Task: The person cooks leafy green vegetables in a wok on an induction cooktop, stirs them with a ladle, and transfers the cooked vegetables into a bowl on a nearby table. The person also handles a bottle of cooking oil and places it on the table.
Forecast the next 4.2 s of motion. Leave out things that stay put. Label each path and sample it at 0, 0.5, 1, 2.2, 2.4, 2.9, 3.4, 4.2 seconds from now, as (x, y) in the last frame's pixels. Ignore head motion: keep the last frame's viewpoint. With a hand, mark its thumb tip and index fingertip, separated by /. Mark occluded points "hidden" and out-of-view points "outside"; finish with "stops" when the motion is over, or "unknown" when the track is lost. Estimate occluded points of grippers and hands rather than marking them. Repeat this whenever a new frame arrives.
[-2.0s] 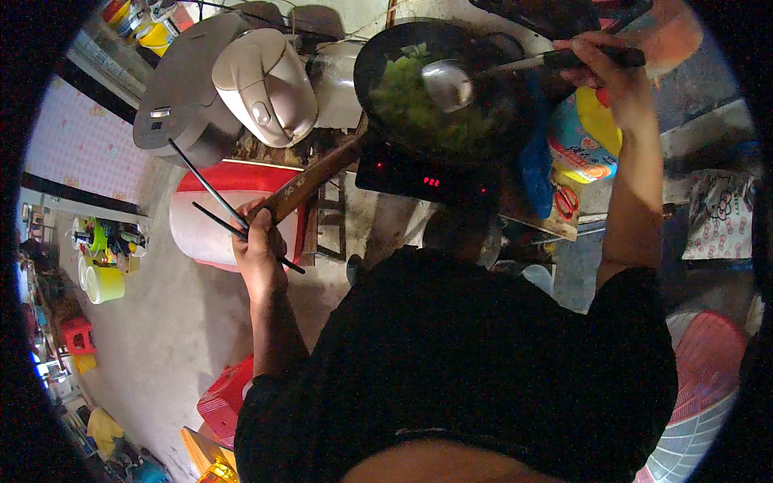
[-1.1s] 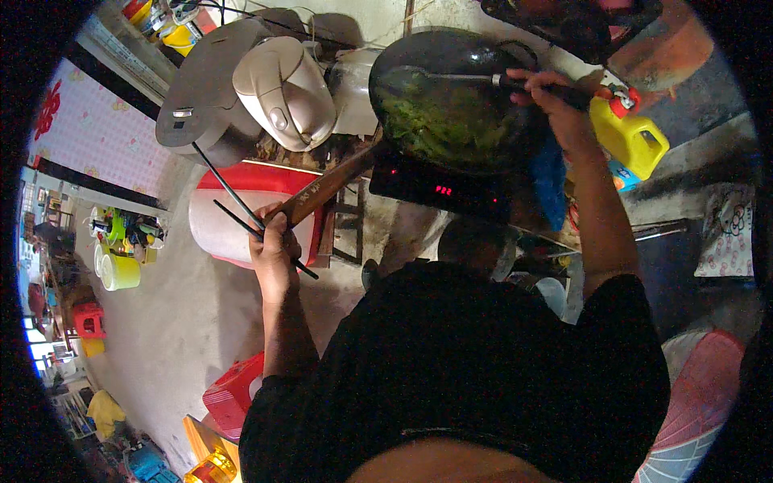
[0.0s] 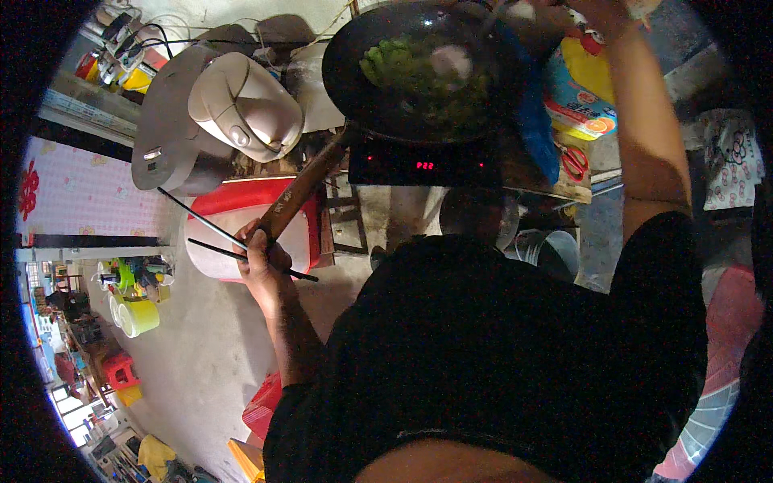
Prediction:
metal spatula with black handle: (492, 18) (511, 23) outside (456, 93) (483, 76) (498, 102) (483, 71) hidden
pair of black chopsticks: (239, 250) (237, 249) (238, 248) (246, 248) (244, 248) (247, 250) (248, 248) (324, 336)
black wok with wooden handle: (417, 72) (417, 73) (410, 70) (397, 78) (393, 81) (391, 83) (371, 82) (425, 206)
leafy green vegetables: (423, 82) (413, 85) (389, 82) (378, 87) (381, 99) (329, 129) (360, 101) (419, 176)
left hand: (258, 233)/(257, 222) (258, 232)/(257, 222) (259, 229)/(257, 224) (261, 228)/(261, 221) (259, 227)/(262, 219) (263, 228)/(264, 220) (261, 231)/(266, 221) (311, 329)/(354, 312)
right hand: outside outside outside (505, 132)/(499, 124) (514, 107)/(510, 100) (569, 150)/(568, 139) (524, 106)/(522, 98) (442, 258)/(426, 256)

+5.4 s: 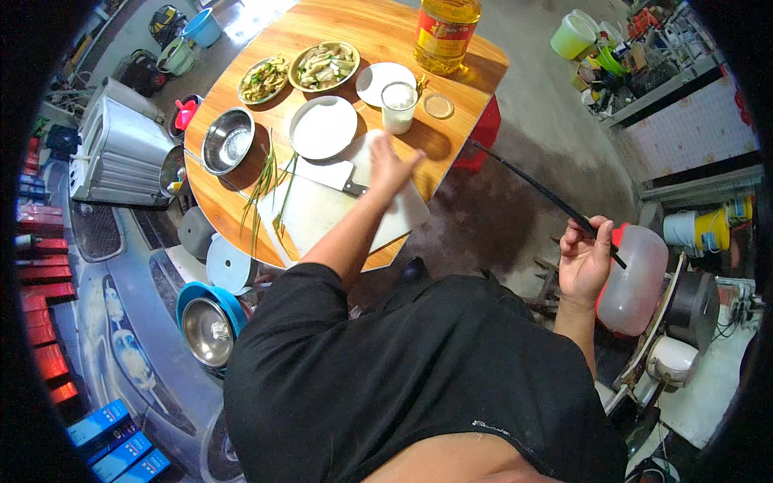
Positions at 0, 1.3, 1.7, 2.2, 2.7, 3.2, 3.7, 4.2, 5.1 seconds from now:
pair of black chopsticks: (553, 199) (611, 279) (618, 314) (642, 382) (629, 472) (629, 458) (635, 414) (632, 335) (601, 400)
glass jar of white lard: (399, 107) (573, 213) (605, 260) (635, 316) (636, 337) (639, 338) (581, 217) (409, 119) (445, 127)
lump of white lard: hidden hidden (596, 249) (651, 322) (653, 438) hidden hidden hidden hidden
left hand: (429, 158)/(396, 131) (543, 236)/(560, 176) (563, 275)/(589, 222) (594, 315)/(620, 271) (601, 325)/(625, 290) (600, 322)/(619, 286) (555, 221)/(539, 173) (427, 131)/(388, 109) (513, 193)/(516, 183)
right hand: (614, 226)/(592, 220) (612, 282)/(615, 279) (635, 328)/(622, 317) (646, 415)/(644, 398) (633, 478)/(632, 471) (626, 459)/(627, 458) (642, 441)/(646, 435) (658, 343)/(647, 321) (604, 391)/(606, 388)

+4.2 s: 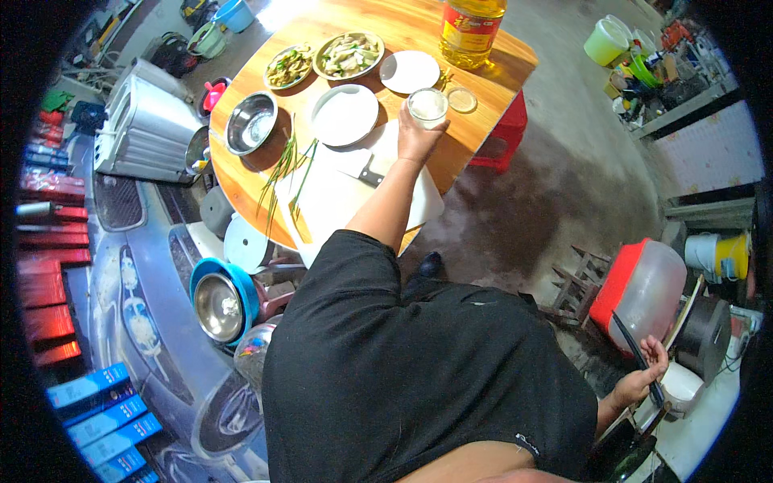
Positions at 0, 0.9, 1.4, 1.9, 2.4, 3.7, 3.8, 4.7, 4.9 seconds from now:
metal spatula with black handle: outside outside outside outside outside outside outside (617, 481) outside
pair of black chopsticks: (638, 356) (598, 421) (606, 424) (671, 359) (673, 373) (677, 366) stops
glass jar of white lard: (426, 110) (461, 119) hidden hidden hidden hidden hidden hidden hidden
left hand: (448, 124)/(409, 100) (531, 194)/(535, 184) (634, 412)/(619, 426) (675, 368)/(672, 364) (663, 388)/(664, 383) (674, 376)/(672, 374) stops
right hand: (663, 369)/(656, 343) (602, 412)/(605, 409) (576, 442)/(598, 444) outside outside outside outside outside outside

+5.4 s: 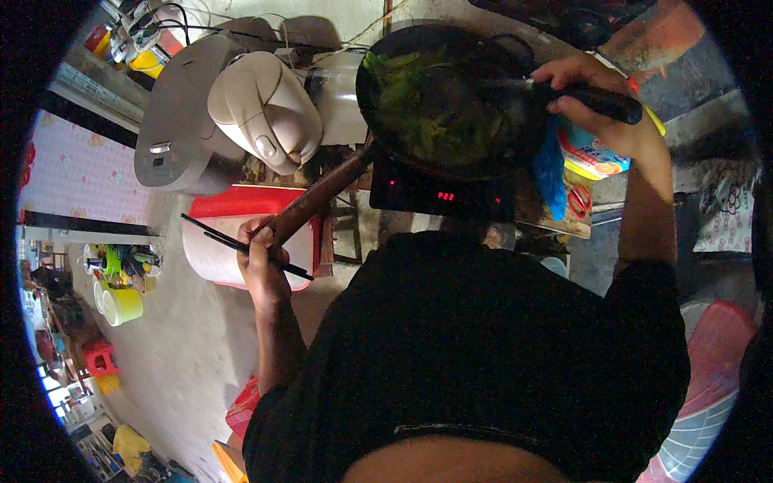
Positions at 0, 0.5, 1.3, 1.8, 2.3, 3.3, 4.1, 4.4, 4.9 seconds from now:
metal spatula with black handle: (519, 85) (485, 72) (451, 60) (496, 75) (542, 79) (543, 113) stops
pair of black chopsticks: (248, 249) (248, 247) (245, 250) (244, 244) (242, 242) (456, 169) (526, 123) stops
leafy green vegetables: (429, 106) (442, 118) (454, 117) (472, 117) (447, 109) (439, 111) stops
left hand: (264, 231)/(265, 221) (262, 229)/(263, 220) (260, 230)/(262, 220) (255, 224)/(258, 214) (241, 216)/(253, 212) (416, 112)/(475, 118) (361, 219)/(375, 215) (363, 235)/(370, 227) (369, 227)/(374, 221)
right hand: (563, 98)/(558, 86) (549, 101)/(547, 95) (524, 14)/(514, 25) (531, 52)/(527, 53) (576, 39)/(572, 51) (503, 222)/(504, 191) (513, 121)/(514, 121) (501, 111)/(504, 114) (512, 108)/(511, 116)

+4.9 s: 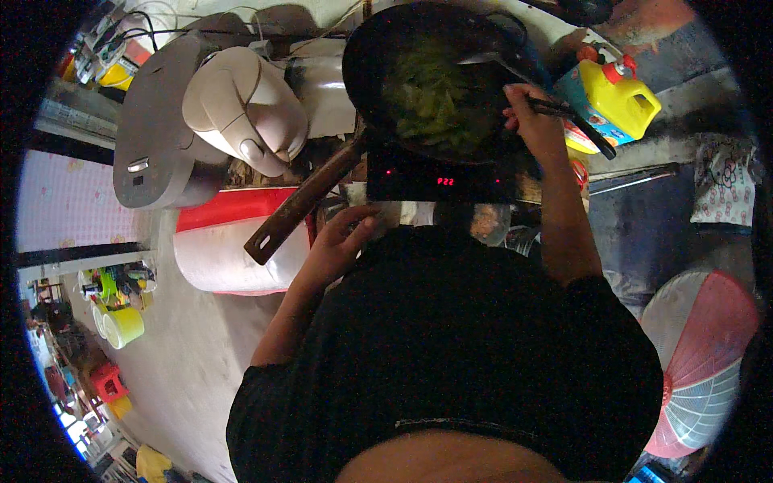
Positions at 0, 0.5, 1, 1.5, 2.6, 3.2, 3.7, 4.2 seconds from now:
metal spatula with black handle: (540, 89) (540, 89) (540, 89) (540, 89) (540, 89) (521, 89) (519, 63) (474, 41)
pair of black chopsticks: (519, 103) (528, 112) (629, 257) (645, 371) hidden hidden hidden hidden
single piece of green vegetable: hidden hidden (534, 202) (570, 436) hidden hidden hidden hidden
left hand: (370, 222)/(373, 214) (371, 220)/(374, 212) (394, 217)/(396, 213) (442, 208)/(437, 213) (431, 225)/(438, 227) (259, 227)/(274, 207) (277, 229)/(278, 205) (282, 231)/(280, 206)
right hand: (509, 88)/(508, 96) (546, 98)/(536, 104) (701, 291)/(689, 271) (692, 392)/(686, 371) (515, 111)/(514, 96) (552, 126)/(552, 111) (562, 47)/(561, 46) (523, 54)/(519, 50)

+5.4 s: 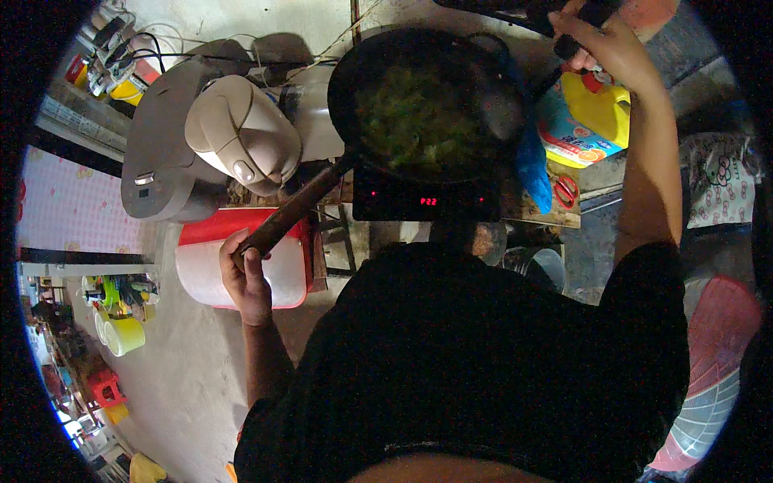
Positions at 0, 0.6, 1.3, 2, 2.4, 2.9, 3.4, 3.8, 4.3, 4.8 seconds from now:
metal spatula with black handle: (550, 72) (530, 61) (456, 54) (478, 101) (494, 142) (494, 142) hidden hidden hidden hidden
black wok with wooden handle: (425, 106) (430, 105) (423, 101) (434, 105) (440, 114) (440, 114) (440, 114) hidden hidden hidden
leafy green vegetables: (413, 118) (408, 118) (404, 118) (413, 120) (436, 119) (436, 119) (436, 119) hidden hidden hidden
left hand: (249, 251)/(246, 235) (243, 245)/(245, 236) (245, 243)/(248, 237) (223, 260)/(235, 229) (293, 232)/(321, 226) (362, 273)/(378, 268) (338, 352)/(343, 346) outside outside outside
right hand: (556, 21)/(560, 33) (539, 19)/(545, 28) (493, 56)/(488, 50) (512, 155)/(505, 137) (511, 219)/(514, 190) (515, 232)/(504, 217) (418, 265)/(399, 256) (318, 417)/(316, 408) (312, 466)/(311, 453) (315, 466)/(314, 458)

